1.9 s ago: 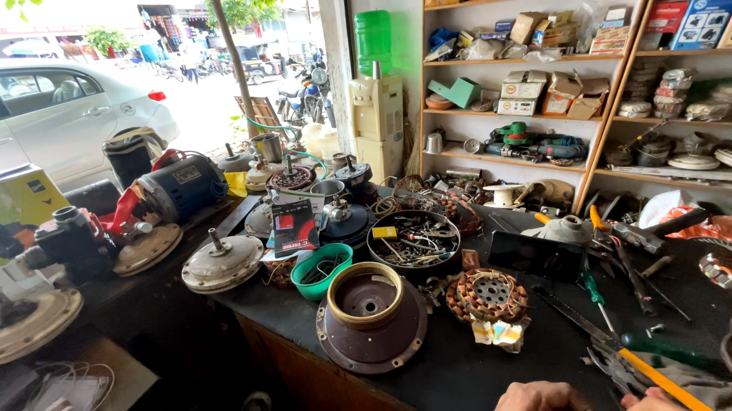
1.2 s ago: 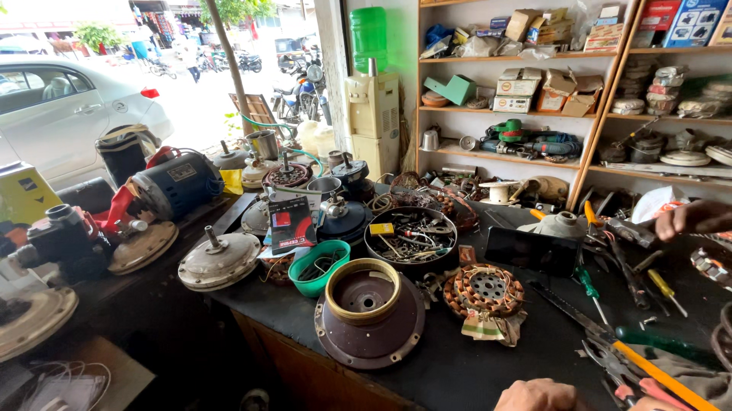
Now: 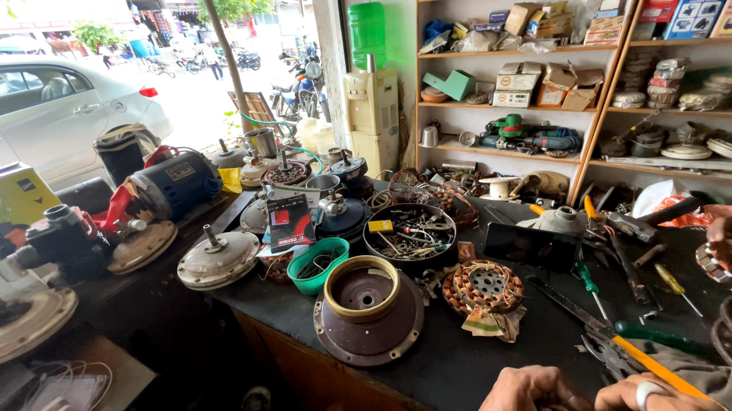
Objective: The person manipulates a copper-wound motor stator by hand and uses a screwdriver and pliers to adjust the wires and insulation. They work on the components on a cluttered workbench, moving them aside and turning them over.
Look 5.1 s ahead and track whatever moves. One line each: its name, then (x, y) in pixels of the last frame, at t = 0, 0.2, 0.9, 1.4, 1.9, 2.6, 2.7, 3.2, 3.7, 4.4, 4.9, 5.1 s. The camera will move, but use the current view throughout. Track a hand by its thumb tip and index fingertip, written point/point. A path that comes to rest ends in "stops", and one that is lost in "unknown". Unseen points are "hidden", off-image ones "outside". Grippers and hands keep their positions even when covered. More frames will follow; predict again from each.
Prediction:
small red stator with copper windings: hidden hidden hidden hidden hidden (540, 391) (528, 365) (557, 402) (561, 403) (553, 397) (561, 409) (563, 407)
left hand: (574, 389)/(559, 400) (569, 385)/(564, 410) (572, 399)/(556, 410) (566, 388)/(547, 381) (569, 397)/outside (549, 400)/(541, 380) (529, 377)/(513, 354) outside/(546, 392) outside/(554, 394) outside/(557, 387) outside/(559, 398) outside/(559, 397)
right hand: (618, 402)/(617, 409) (617, 405)/outside (613, 407)/(603, 407) (608, 397)/(602, 398) outside/(597, 402) (575, 358)/(574, 352) (573, 337)/(567, 328) outside outside/(590, 405) outside/(576, 394) (587, 392)/(574, 388) (587, 390)/(582, 390)

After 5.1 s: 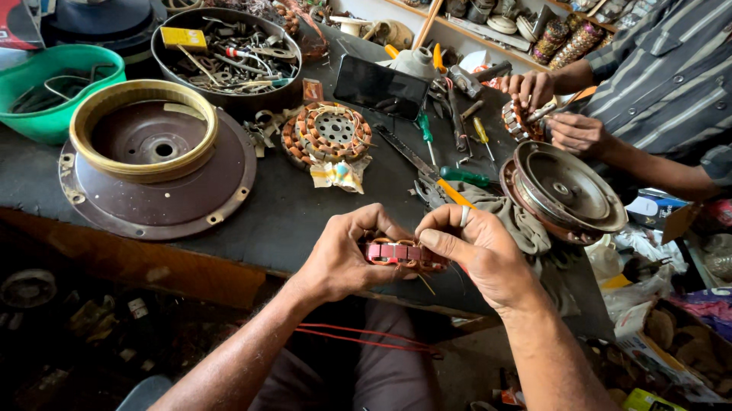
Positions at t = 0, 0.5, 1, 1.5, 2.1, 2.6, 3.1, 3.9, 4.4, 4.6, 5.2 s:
yellow-handled screwdriver: (483, 136) (483, 136) (483, 136) (483, 136) (483, 136) (483, 136) (483, 136) (483, 136) (483, 136) (483, 136) (504, 145)
right hand: (427, 234)/(421, 235) (430, 238)/(428, 242) (434, 237)/(439, 238) (420, 267)/(432, 252) (421, 269)/(411, 261) (416, 266)/(416, 261) (436, 247)/(431, 234) (430, 237)/(432, 243) (441, 228)/(441, 229) (540, 173)/(537, 161) (464, 127)/(470, 123)

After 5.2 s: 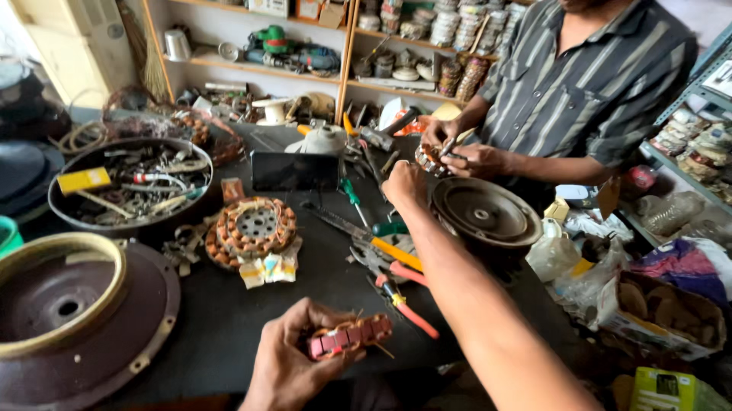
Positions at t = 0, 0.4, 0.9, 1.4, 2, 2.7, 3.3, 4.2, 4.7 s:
small red stator with copper windings: (349, 337) (354, 329) (350, 325) (346, 328) (347, 326) (338, 319) (335, 320) (335, 330) (347, 335)
yellow-handled screwdriver: (417, 202) (430, 207) (449, 214) (433, 364) (425, 361) (392, 367) outside (403, 360) (415, 364)
left hand: (361, 351)/(342, 332) (360, 341)/(336, 327) (360, 338)/(335, 322) (358, 341)/(337, 320) (358, 340)/(337, 320) (344, 332)/(326, 311) (344, 335)/(324, 314) (356, 338)/(337, 319) (363, 341)/(345, 322)
right hand: (392, 180)/(397, 175) (403, 173)/(412, 166) (435, 230)/(429, 213) (406, 365)/(428, 348) (396, 365)/(416, 347) (365, 381)/(386, 391) (378, 397)/(374, 380) (358, 343)/(354, 328) (361, 352)/(353, 342)

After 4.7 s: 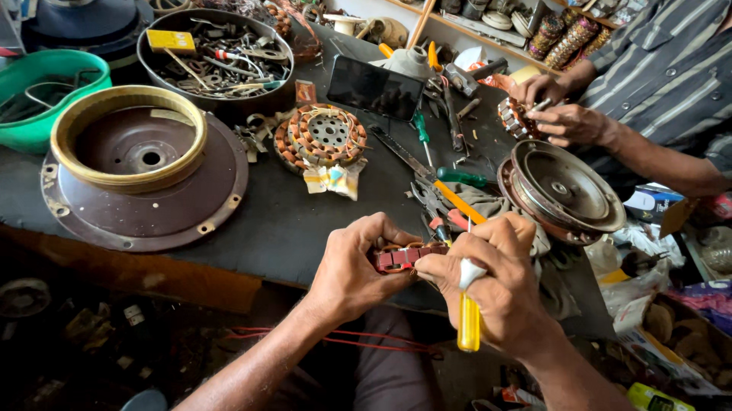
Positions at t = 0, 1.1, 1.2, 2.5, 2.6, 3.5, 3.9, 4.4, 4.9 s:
small red stator with copper windings: (408, 258) (423, 271) (424, 271) (402, 265) (396, 265) (398, 264) (397, 263) (389, 256) (396, 255)
yellow-handled screwdriver: (469, 303) (496, 339) (489, 335) (481, 259) (471, 256) (466, 264) (464, 262) (458, 255) (451, 249)
left hand: (420, 269)/(405, 247) (436, 277)/(417, 261) (434, 279)/(417, 260) (420, 278)/(403, 255) (417, 280)/(399, 256) (414, 281)/(395, 258) (412, 279)/(392, 257) (408, 273)/(392, 228) (395, 260)/(399, 248)
right hand: (421, 277)/(420, 264) (452, 292)/(464, 278) (447, 287)/(451, 275) (432, 261)/(428, 238) (424, 257)/(419, 244) (429, 249)/(430, 250) (429, 243)/(432, 249) (423, 234)/(424, 237) (416, 225)/(415, 229)

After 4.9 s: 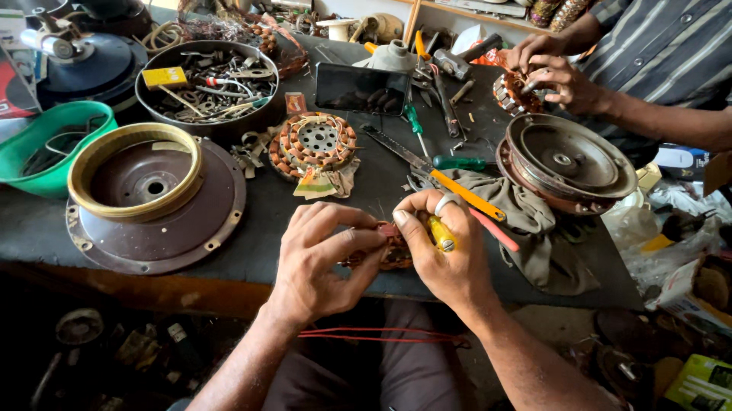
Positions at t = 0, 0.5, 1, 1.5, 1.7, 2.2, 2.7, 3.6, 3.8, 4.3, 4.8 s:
yellow-handled screwdriver: (439, 232) (440, 235) (440, 237) (432, 238) (433, 239) (441, 244) (443, 217) (433, 213) (438, 226) (426, 230) (422, 229)
left hand: (381, 249)/(381, 237) (380, 244)/(377, 235) (373, 234)/(378, 222) (363, 239)/(365, 233) (365, 237)/(365, 223) (369, 241)/(370, 228) (382, 251)/(385, 237) (380, 242)/(379, 228) (382, 246)/(381, 227) (377, 250)/(384, 232) (372, 249)/(379, 237)
right hand: (401, 212)/(402, 216) (400, 214)/(401, 219) (399, 233)/(398, 211) (392, 233)/(404, 190) (392, 232)/(401, 195) (392, 238)/(393, 214) (401, 222)/(399, 227) (401, 217)/(402, 218) (405, 209)/(404, 208) (408, 200)/(413, 185) (407, 199)/(410, 186)

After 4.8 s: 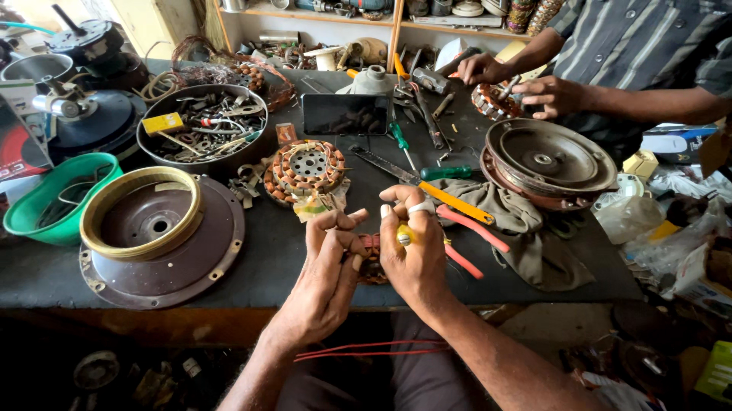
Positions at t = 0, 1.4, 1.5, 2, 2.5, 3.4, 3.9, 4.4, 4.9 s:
yellow-handled screwdriver: (404, 235) (408, 231) (413, 229) (423, 234) (428, 239) (435, 233) (430, 247) (432, 246) (427, 251)
left hand: (357, 258)/(362, 247) (355, 251)/(360, 240) (356, 257)/(357, 247) (367, 272)/(370, 262) (369, 282)/(378, 265) (360, 271)/(361, 263) (389, 286)/(356, 262) (385, 290)/(356, 262) (378, 292)/(351, 264)
right hand: (387, 209)/(387, 196) (389, 208)/(386, 201) (384, 209)/(382, 211) (392, 237)/(383, 232) (397, 239)/(395, 239) (402, 243)/(396, 244) (395, 250)/(390, 248) (393, 245)/(391, 244) (390, 251)/(387, 250)

